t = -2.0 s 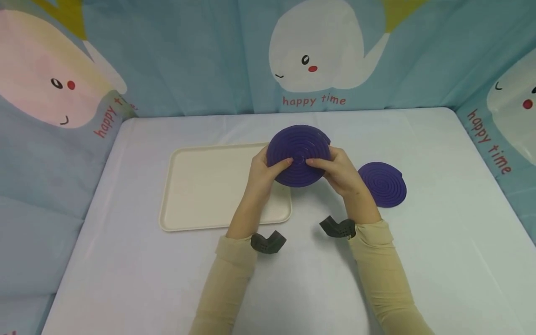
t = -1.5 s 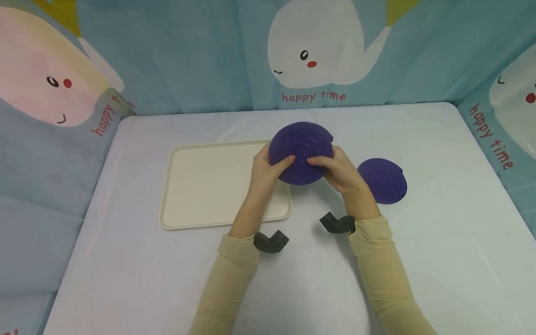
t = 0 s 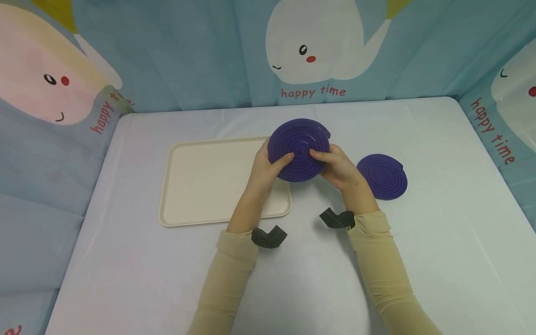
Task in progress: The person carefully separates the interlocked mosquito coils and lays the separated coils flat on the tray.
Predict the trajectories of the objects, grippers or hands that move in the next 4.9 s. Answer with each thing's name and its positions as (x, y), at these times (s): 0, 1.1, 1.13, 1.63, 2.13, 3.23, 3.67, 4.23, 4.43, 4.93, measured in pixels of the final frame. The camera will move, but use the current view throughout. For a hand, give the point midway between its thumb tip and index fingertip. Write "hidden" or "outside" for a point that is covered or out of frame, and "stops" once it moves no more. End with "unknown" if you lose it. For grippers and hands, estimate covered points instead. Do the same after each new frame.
purple spiral mosquito coil: (298, 150) (296, 151) (296, 151) (291, 149) (295, 152) (286, 152) (284, 152) (288, 149) stops
purple spiral mosquito coil: (298, 150) (297, 151) (297, 151) (292, 149) (295, 152) (289, 152) (286, 152) (291, 150) stops
left hand: (284, 143) (284, 147) (284, 147) (279, 144) (268, 141) (262, 145) unknown
right hand: (301, 148) (302, 149) (302, 149) (305, 146) (309, 144) (305, 144) (305, 145) (311, 139) stops

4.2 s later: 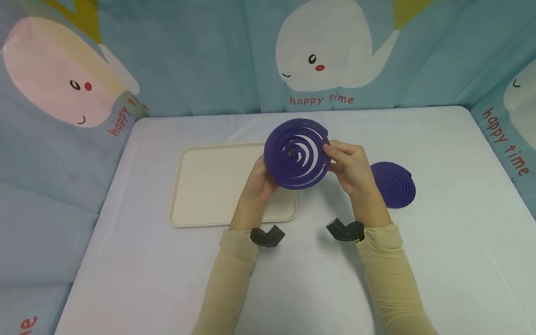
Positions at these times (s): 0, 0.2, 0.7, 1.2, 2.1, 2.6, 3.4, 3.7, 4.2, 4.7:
purple spiral mosquito coil: (295, 154) (292, 153) (295, 154) (293, 153) (287, 143) (281, 144) (265, 155) (250, 158) (235, 155) (214, 154)
purple spiral mosquito coil: (298, 154) (296, 154) (298, 156) (302, 171) (300, 159) (305, 154) (300, 158) (288, 159) (278, 153) (264, 151)
left hand: (272, 154) (270, 152) (271, 154) (273, 150) (274, 140) (266, 141) (251, 152) (233, 155) (218, 152) (196, 151)
right hand: (318, 144) (317, 142) (319, 142) (312, 150) (310, 155) (315, 152) (305, 152) (291, 154) (281, 148) (268, 147)

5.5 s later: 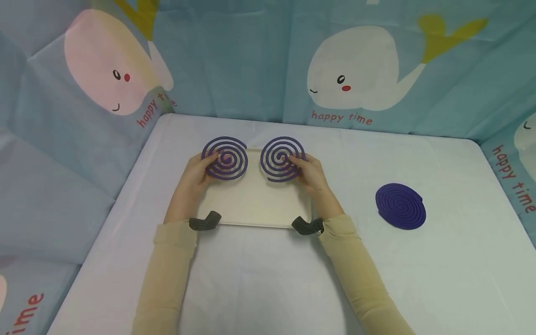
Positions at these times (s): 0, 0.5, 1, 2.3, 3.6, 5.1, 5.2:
purple spiral mosquito coil: (226, 159) (224, 162) (223, 164) (229, 169) stops
left hand: (212, 153) (212, 156) (206, 154) (209, 148) (333, 192) (372, 201) (370, 199)
right hand: (285, 156) (277, 160) (279, 161) (300, 155) (396, 178) (427, 196) (427, 195)

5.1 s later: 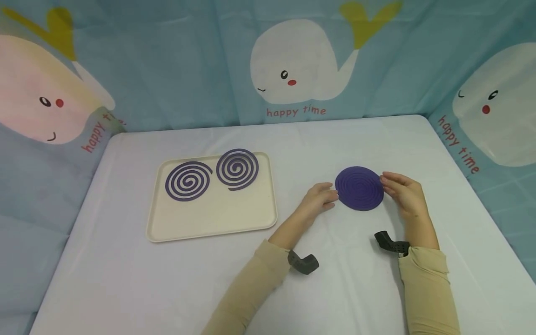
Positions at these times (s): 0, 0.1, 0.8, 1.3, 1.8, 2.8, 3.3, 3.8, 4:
purple interlocked mosquito coil pair: (359, 188) (358, 187) (344, 188) (343, 188) (311, 180) (295, 174) (296, 174) stops
left hand: (331, 190) (328, 188) (326, 188) (321, 186) (297, 173) (283, 168) (284, 170) stops
right hand: (379, 177) (379, 176) (359, 181) (357, 181) (319, 176) (297, 168) stops

